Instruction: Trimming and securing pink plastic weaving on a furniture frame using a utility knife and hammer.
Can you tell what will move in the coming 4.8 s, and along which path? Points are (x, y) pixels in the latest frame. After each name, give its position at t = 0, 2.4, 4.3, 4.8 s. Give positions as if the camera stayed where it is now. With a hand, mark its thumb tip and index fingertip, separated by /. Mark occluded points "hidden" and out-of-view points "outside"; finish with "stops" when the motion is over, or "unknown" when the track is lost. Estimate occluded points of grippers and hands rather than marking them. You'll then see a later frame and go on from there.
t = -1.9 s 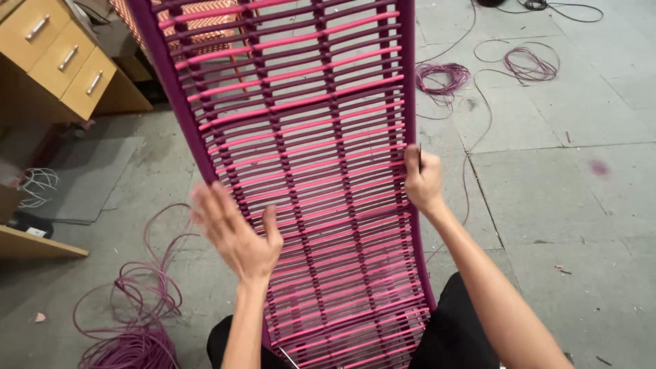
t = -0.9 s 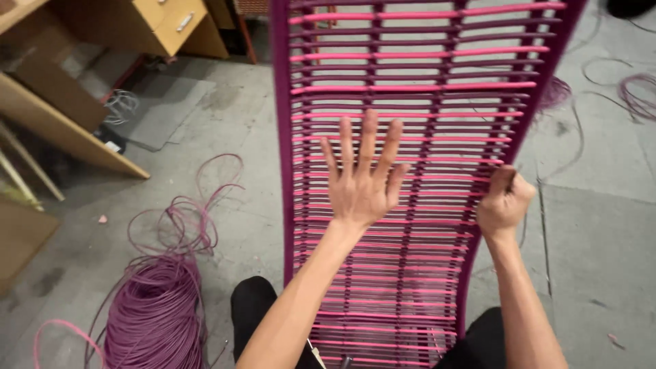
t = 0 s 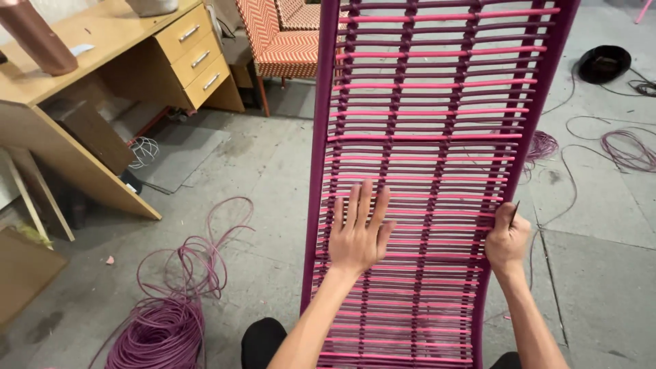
purple chair frame with pink weaving: (420, 184) (412, 173) (385, 174) (385, 174)
small steel hammer: hidden hidden (460, 255) (412, 89)
awl with pale handle: hidden hidden (353, 160) (329, 155)
left hand: (392, 220)/(380, 187) (324, 83)/(321, 49) (384, 156)/(400, 148) (374, 154)/(395, 154)

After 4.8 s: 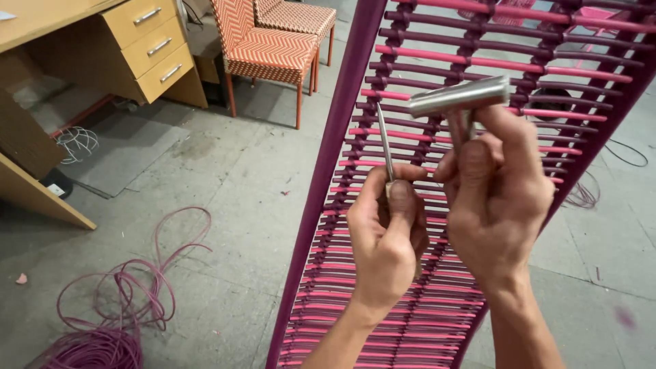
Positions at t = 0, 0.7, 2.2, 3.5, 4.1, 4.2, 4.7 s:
small steel hammer: (460, 111) (450, 120) (426, 134) (451, 134) (465, 106) (448, 119) (472, 118)
awl with pale handle: (392, 184) (396, 187) (389, 192) (361, 175) (405, 177) (408, 177) (367, 174)
left hand: (404, 179)/(426, 181) (406, 178)/(426, 181) (393, 182)/(412, 187) (364, 180)/(360, 128) (414, 185)/(418, 166) (417, 183)/(419, 168) (373, 171)/(363, 133)
right hand: (466, 140)/(467, 118) (458, 145)/(456, 120) (440, 152)/(445, 131) (458, 150)/(474, 115) (458, 147)/(473, 108) (458, 148)/(471, 111) (468, 147)/(502, 112)

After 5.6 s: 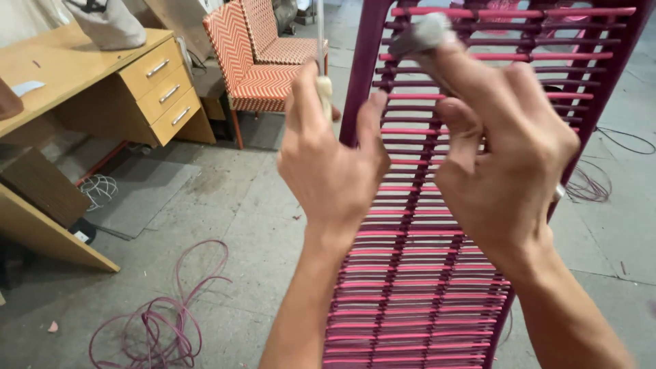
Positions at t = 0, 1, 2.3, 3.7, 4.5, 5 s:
purple chair frame with pink weaving: (430, 236) (422, 232) (485, 226) (645, 268) (491, 269) (450, 273)
small steel hammer: (430, 56) (408, 32) outside outside outside (538, 298)
awl with pale handle: (324, 87) (328, 65) (346, 51) (461, 72) (611, 282) (529, 317)
left hand: (380, 89)/(313, 65) (376, 53)/(360, 63) (397, 30)/(381, 64) (498, 73)/(473, 82) (538, 250)/(567, 215) (502, 246)/(515, 212)
right hand: (460, 94)/(451, 53) (446, 74)/(410, 11) (626, 110)/(622, 127) outside (625, 217)/(592, 223) (504, 292)/(500, 268)

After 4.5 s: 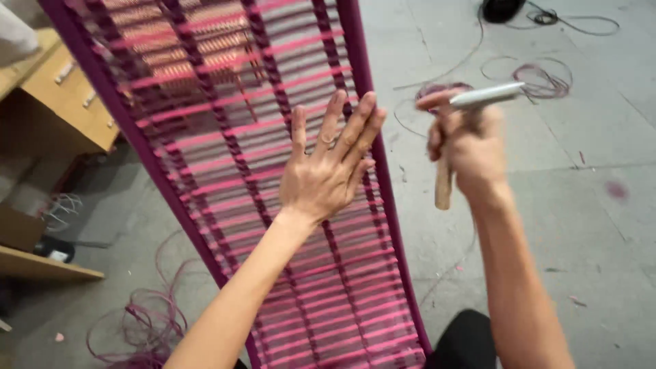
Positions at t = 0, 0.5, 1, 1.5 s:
purple chair frame with pink weaving: (282, 184) (281, 198) (299, 212) (295, 227)
small steel hammer: (482, 103) (414, 202) (396, 193) (390, 200)
awl with pale handle: (445, 169) (406, 222) (406, 238) (405, 254)
left hand: (375, 153)/(385, 108) (357, 158)/(353, 119) (361, 145)/(361, 106) (362, 145)/(363, 106)
right hand: (446, 95)/(424, 111) (377, 204)/(380, 181) (372, 178)/(384, 181) (390, 200)/(377, 186)

